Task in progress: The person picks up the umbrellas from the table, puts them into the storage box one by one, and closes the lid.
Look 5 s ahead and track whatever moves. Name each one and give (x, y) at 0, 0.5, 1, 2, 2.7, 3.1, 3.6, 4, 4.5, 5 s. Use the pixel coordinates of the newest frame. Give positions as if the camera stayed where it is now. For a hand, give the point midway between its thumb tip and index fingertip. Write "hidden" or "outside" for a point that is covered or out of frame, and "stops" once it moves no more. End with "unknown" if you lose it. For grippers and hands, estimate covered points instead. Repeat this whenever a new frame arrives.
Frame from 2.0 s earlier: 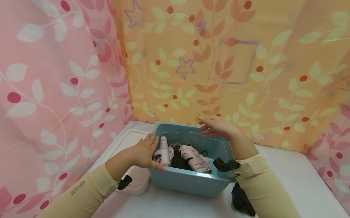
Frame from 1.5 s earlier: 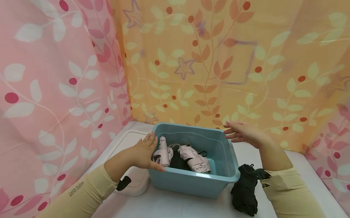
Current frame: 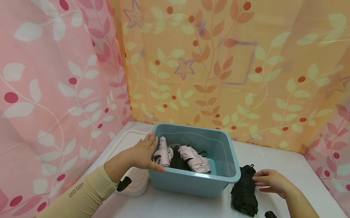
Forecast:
black folded umbrella: (244, 190) (244, 190) (243, 189) (261, 166) (226, 130) (202, 131) (187, 139) (185, 140) (179, 154) (179, 154)
right hand: (254, 179) (251, 185) (243, 182) (264, 158) (225, 123) (200, 124) (184, 134) (182, 135) (188, 131) (190, 131)

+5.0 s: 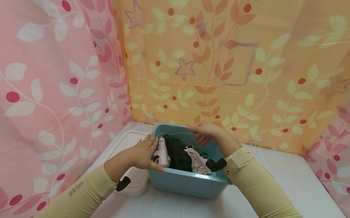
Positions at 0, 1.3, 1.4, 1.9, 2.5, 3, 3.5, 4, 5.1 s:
right hand: (190, 131) (228, 147) (228, 151) (225, 162) unknown

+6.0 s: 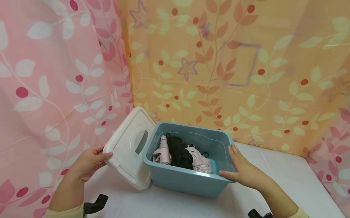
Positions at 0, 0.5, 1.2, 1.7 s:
white box lid with gray handle: (138, 144) (138, 142) (128, 119) hidden
left hand: (111, 150) (109, 143) (92, 124) unknown

